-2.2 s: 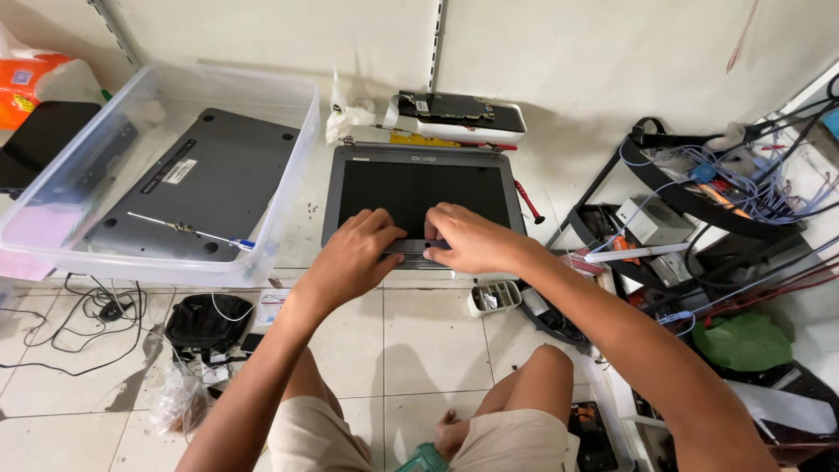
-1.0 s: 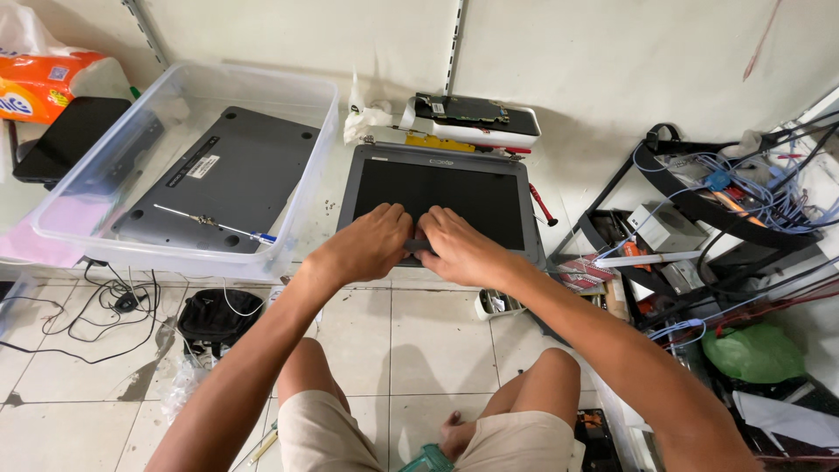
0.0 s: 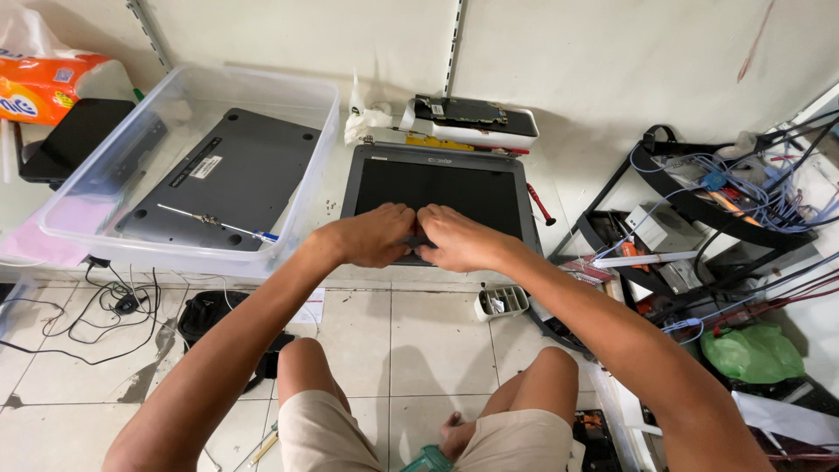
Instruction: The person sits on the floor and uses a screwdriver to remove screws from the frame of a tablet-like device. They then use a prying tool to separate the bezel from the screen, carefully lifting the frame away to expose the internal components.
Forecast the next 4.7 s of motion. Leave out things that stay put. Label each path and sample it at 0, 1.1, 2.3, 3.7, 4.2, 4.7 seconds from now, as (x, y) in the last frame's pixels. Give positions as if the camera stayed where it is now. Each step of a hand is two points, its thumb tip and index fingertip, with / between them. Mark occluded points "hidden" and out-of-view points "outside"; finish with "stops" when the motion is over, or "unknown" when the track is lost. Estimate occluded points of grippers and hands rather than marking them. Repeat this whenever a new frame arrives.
left hand: (409, 249)/(408, 238) (438, 250)/(434, 232) (457, 254)/(447, 238) (478, 253)/(471, 236) (490, 256)/(486, 238) (510, 257)/(501, 238)
right hand: (422, 249)/(422, 234) (451, 249)/(452, 240) (472, 250)/(477, 239) (503, 250)/(503, 240) (522, 256)/(524, 247) (524, 254)/(525, 244)

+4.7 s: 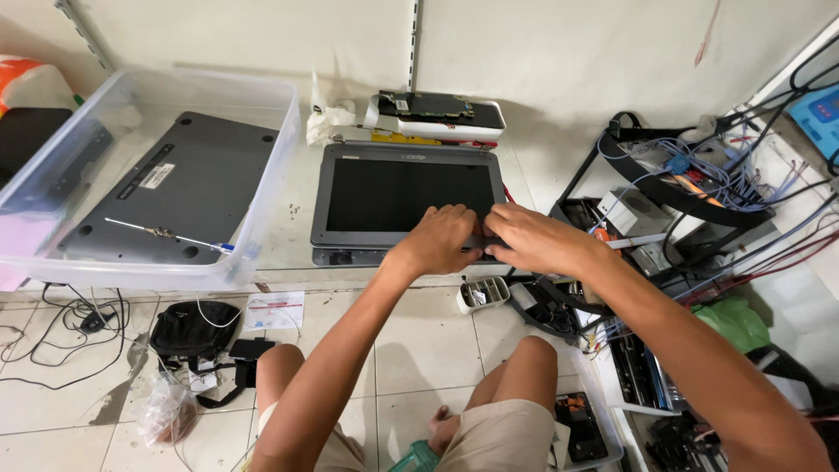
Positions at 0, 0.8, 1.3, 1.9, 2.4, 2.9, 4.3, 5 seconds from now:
left hand: (479, 253)/(470, 234) (482, 251)/(475, 236) (480, 251)/(476, 234) (481, 249)/(475, 231) (480, 252)/(476, 232) (480, 245)/(474, 228) (341, 230)/(310, 229) (337, 233)/(311, 232)
right hand: (492, 249)/(493, 239) (501, 236)/(498, 232) (497, 235)/(510, 223) (495, 235)/(511, 241) (480, 231)/(512, 234) (497, 228)/(510, 228) (439, 250)/(435, 247) (346, 249)/(346, 244)

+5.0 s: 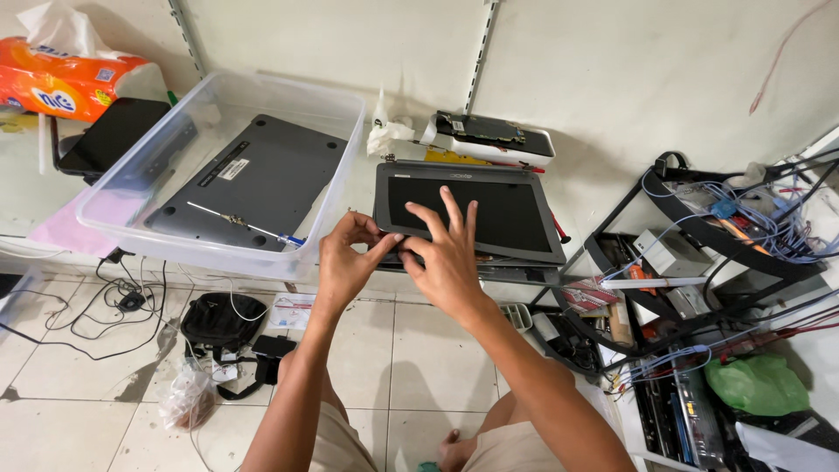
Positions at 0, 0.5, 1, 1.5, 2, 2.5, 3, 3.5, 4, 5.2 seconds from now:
left hand: (399, 238)/(375, 234) (401, 242)/(371, 232) (401, 244)/(383, 220) (400, 246)/(389, 220) (399, 240)/(383, 215) (444, 254)/(461, 232) (513, 253)/(515, 244) (518, 245)/(516, 241) (513, 258)/(516, 243) (424, 211)/(421, 206)
right hand: (403, 254)/(404, 249) (490, 147)/(487, 156) (494, 37)/(490, 38) (468, 127)/(466, 136) (560, 263)/(552, 243) (554, 254)/(544, 246) (549, 262)/(549, 241) (549, 254)/(542, 258) (587, 219)/(584, 215) (507, 29)/(506, 22)

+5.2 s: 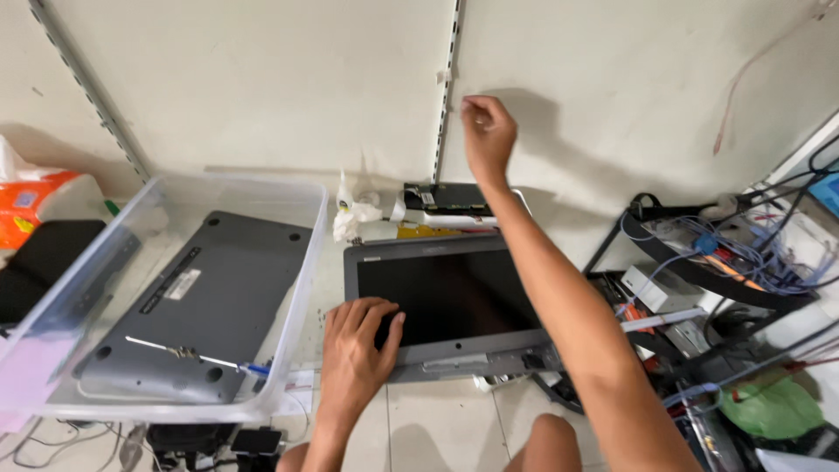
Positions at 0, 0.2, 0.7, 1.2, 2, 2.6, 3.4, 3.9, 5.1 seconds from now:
red precision screwdriver: (555, 300) (555, 300) (555, 300) (555, 300) (555, 300) (555, 300) (555, 300) (555, 300) (360, 288)
left hand: (401, 318)/(396, 311) (417, 323)/(405, 320) (492, 356)/(486, 338) (511, 353)/(509, 330) (521, 343)/(515, 326) (518, 342)/(511, 321) (521, 339)/(507, 316) (519, 341)/(507, 317) (480, 343)/(464, 340)
right hand: (465, 106)/(462, 100) (495, 180)/(494, 180) (546, 320)/(538, 314) (551, 348)/(540, 336) (536, 329)/(552, 331) (532, 324)/(547, 320) (530, 320)/(544, 315) (551, 264)/(552, 264) (348, 278)/(367, 286)

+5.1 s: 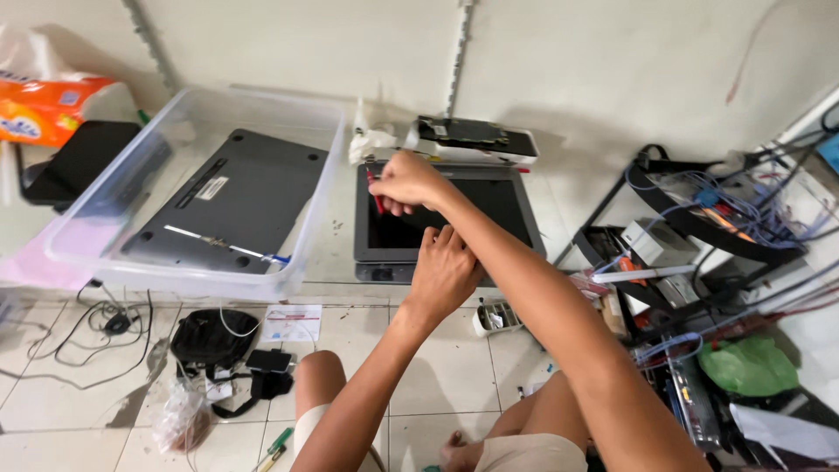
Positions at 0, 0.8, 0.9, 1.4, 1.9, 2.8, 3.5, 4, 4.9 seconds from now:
gray-framed laptop screen: (446, 214) (435, 211) (442, 211) (448, 213) (460, 210) (492, 247) (466, 246) (463, 234) (457, 230)
red precision screwdriver: (378, 198) (340, 196) stops
left hand: (483, 260)/(468, 255) (467, 249)/(453, 240) (470, 247)/(454, 237) (472, 236)/(457, 230) (488, 239)/(471, 230) (482, 328)/(468, 307) (474, 327)/(448, 316) (481, 311)/(452, 300) (419, 314)/(419, 299)
right hand: (367, 192)/(383, 202) (494, 183)/(484, 202) (536, 237)/(512, 269) (532, 264)/(515, 265) (500, 246)/(497, 257) (563, 260)/(554, 260) (514, 208)/(503, 210) (514, 226)/(515, 221) (469, 306)/(472, 294)

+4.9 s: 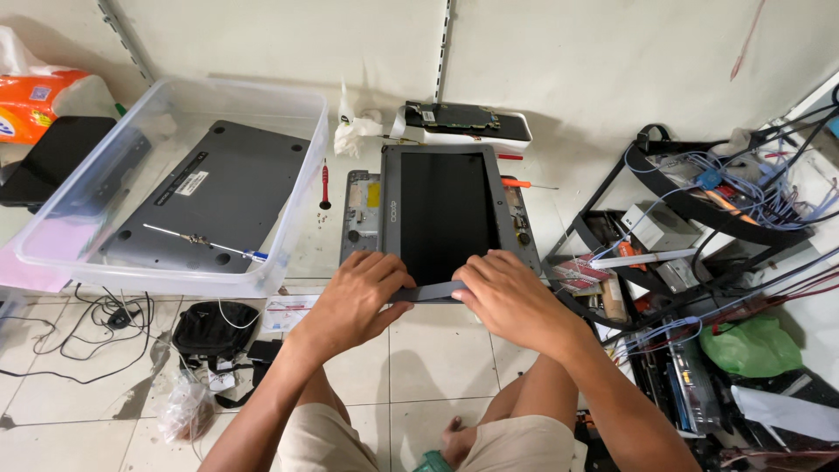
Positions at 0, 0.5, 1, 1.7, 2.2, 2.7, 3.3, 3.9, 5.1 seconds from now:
gray-framed laptop screen: (443, 218) (443, 215) (441, 216) (438, 214) (437, 216) (440, 224) (445, 227) (452, 235) (459, 215)
left hand: (406, 305)/(404, 290) (408, 308)/(401, 289) (411, 311)/(411, 287) (422, 312)/(409, 290) (416, 327)/(419, 285) (398, 336)/(415, 272) (410, 344)/(426, 280) (450, 373)/(448, 301) (521, 310)/(504, 259)
right hand: (457, 295)/(460, 283) (426, 299)/(427, 286) (436, 298)/(435, 281) (441, 299)/(433, 277) (445, 300)/(431, 271) (488, 243)/(488, 240) (495, 217)/(518, 226) (507, 208)/(529, 219) (512, 277)/(511, 257)

